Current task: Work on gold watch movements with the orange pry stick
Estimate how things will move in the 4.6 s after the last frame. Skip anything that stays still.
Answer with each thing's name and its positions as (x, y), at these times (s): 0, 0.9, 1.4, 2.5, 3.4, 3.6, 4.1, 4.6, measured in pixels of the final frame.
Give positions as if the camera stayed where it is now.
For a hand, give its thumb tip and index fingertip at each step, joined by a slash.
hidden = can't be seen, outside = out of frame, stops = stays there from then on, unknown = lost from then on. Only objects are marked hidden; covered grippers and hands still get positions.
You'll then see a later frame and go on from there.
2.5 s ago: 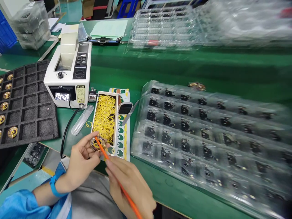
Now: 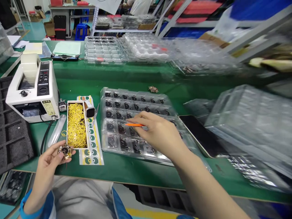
orange pry stick: (134, 125) (111, 168) (110, 185) (93, 149) (97, 182) (103, 180) (93, 174) (95, 174)
gold watch case: (65, 151) (86, 153) (84, 158) (81, 155) (74, 156) (74, 161) (76, 161) (78, 161)
left hand: (65, 148)/(66, 141) (90, 156)/(90, 166) (83, 160)/(87, 151) (83, 162)/(82, 143) (79, 155)/(76, 158) (82, 158)/(72, 160) (83, 161)/(83, 152) (81, 162)/(84, 153)
right hand: (136, 123)/(125, 122) (94, 165)/(87, 161) (101, 161)/(92, 162) (85, 150)/(84, 158) (84, 166)/(77, 165) (86, 172)/(77, 174) (84, 162)/(78, 159) (85, 163)/(80, 161)

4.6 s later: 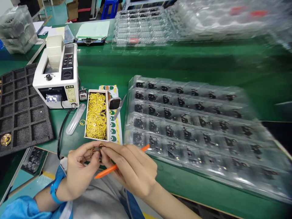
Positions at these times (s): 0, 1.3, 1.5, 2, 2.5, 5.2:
orange pry stick: (116, 166) (124, 175) (131, 163) (144, 168) hidden (135, 72)
gold watch case: (97, 150) (96, 154) (96, 151) (106, 152) hidden (116, 79)
gold watch case: (6, 139) (6, 139) (6, 139) (6, 139) (6, 139) (4, 146)
left hand: (99, 152)/(104, 143) (110, 157)/(97, 156) (102, 149)/(101, 153) (73, 124)/(73, 119) (67, 90)/(67, 95) (14, 138)/(18, 138)
right hand: (105, 153)/(99, 150) (104, 155)/(107, 168) (106, 148)/(114, 169) (114, 156)/(109, 162) unknown

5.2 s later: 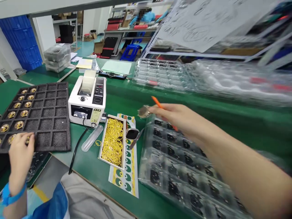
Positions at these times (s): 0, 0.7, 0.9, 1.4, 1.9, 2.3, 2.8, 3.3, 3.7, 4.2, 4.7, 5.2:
orange pry stick: (163, 111) (202, 164) (186, 207) (159, 204) (134, 208) (159, 206) (146, 209) outside (124, 185) (153, 191) (157, 151) (165, 131)
gold watch case: (144, 112) (186, 113) stops
gold watch case: (27, 139) (58, 138) (102, 151) (116, 159) (118, 160) (120, 165) (112, 162) (109, 165) (111, 168) (102, 156) (98, 156) (109, 166)
left hand: (37, 135)/(38, 136) (56, 134)/(52, 133) (103, 150)/(103, 143) (114, 163)/(118, 151) (116, 164)/(118, 150) (118, 167)/(118, 152) (111, 163)/(114, 153) (115, 167)/(112, 163) (108, 175)/(120, 161) (100, 163)/(105, 149) (98, 161)/(97, 149) (109, 169)/(106, 156)
right hand: (147, 102)/(148, 117) (189, 153)/(162, 163) (178, 200)/(144, 182) (140, 191)/(130, 184) (132, 209)/(120, 203) (135, 185)/(134, 176) (132, 193)/(119, 181) (137, 192)/(124, 185) (118, 169)/(115, 168) (127, 169)/(130, 181) (161, 151)/(151, 148) (164, 130)/(157, 131)

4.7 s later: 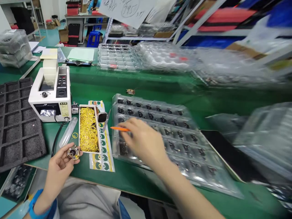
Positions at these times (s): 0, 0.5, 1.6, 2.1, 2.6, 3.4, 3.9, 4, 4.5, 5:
orange pry stick: (120, 129) (124, 110) (134, 169) (114, 153) (106, 150) (103, 152) (123, 191) (119, 183) (117, 185) (119, 192)
gold watch case: (73, 153) (83, 159) (94, 156) (92, 158) (91, 156) (89, 155) (94, 160) (93, 160) (94, 162) (94, 159)
left hand: (75, 157)/(74, 145) (84, 162)/(83, 149) (94, 163)/(96, 145) (90, 166)/(93, 144) (91, 162)/(93, 143) (93, 156)/(92, 152) (99, 158)/(87, 159) (99, 159)/(90, 157) (100, 159)/(94, 159) (100, 158)/(93, 154)
right hand: (123, 128)/(117, 127) (124, 109)/(120, 111) (105, 161)/(104, 167) (95, 155)/(96, 163) (94, 151)/(96, 161) (95, 150)/(99, 158) (106, 169)/(98, 172) (102, 160)/(97, 161) (101, 160)/(98, 163) (103, 161)/(100, 162)

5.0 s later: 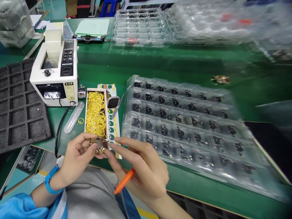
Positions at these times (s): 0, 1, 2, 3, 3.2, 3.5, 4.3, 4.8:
orange pry stick: (126, 179) (120, 167) (124, 170) (129, 155) (130, 155) (138, 159) (153, 160) (153, 159)
gold watch case: (100, 145) (97, 148) (94, 152) (100, 145) (102, 145) (106, 148) (116, 162) (118, 166)
left hand: (107, 144)/(98, 139) (99, 150)/(104, 143) (108, 153)/(95, 154) (63, 123)/(63, 119) (60, 116)/(61, 113) (49, 94)/(57, 101) (53, 91)/(54, 95) (75, 113)/(76, 112)
right hand: (110, 147)/(106, 148) (107, 151)/(99, 146) (103, 150)/(105, 162) (110, 145)/(103, 153) (111, 146)/(103, 153) (117, 150)/(110, 157) (136, 156)/(120, 165) (136, 158)/(121, 170)

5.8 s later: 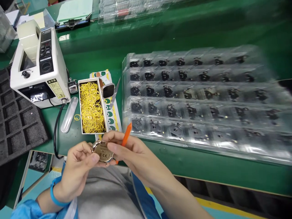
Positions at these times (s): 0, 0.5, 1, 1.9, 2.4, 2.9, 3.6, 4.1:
orange pry stick: (125, 140) (117, 140) (167, 165) (131, 170) (123, 185) (122, 188) (121, 180) (106, 180)
gold watch case: (103, 151) (99, 150) (87, 145) (90, 149) stops
left hand: (102, 152)/(94, 160) (97, 156)/(92, 160) (89, 158)/(85, 148) (92, 156)/(93, 141) (92, 155)/(96, 143) (93, 157)/(97, 151) (94, 155)/(93, 149) (93, 155)/(89, 151)
right hand: (105, 142)/(102, 147) (108, 140)/(98, 128) (183, 172)/(130, 151) (108, 159)/(98, 158) (116, 174)/(98, 168) (111, 175)/(99, 170) (111, 162)/(103, 163) (94, 158)/(93, 157)

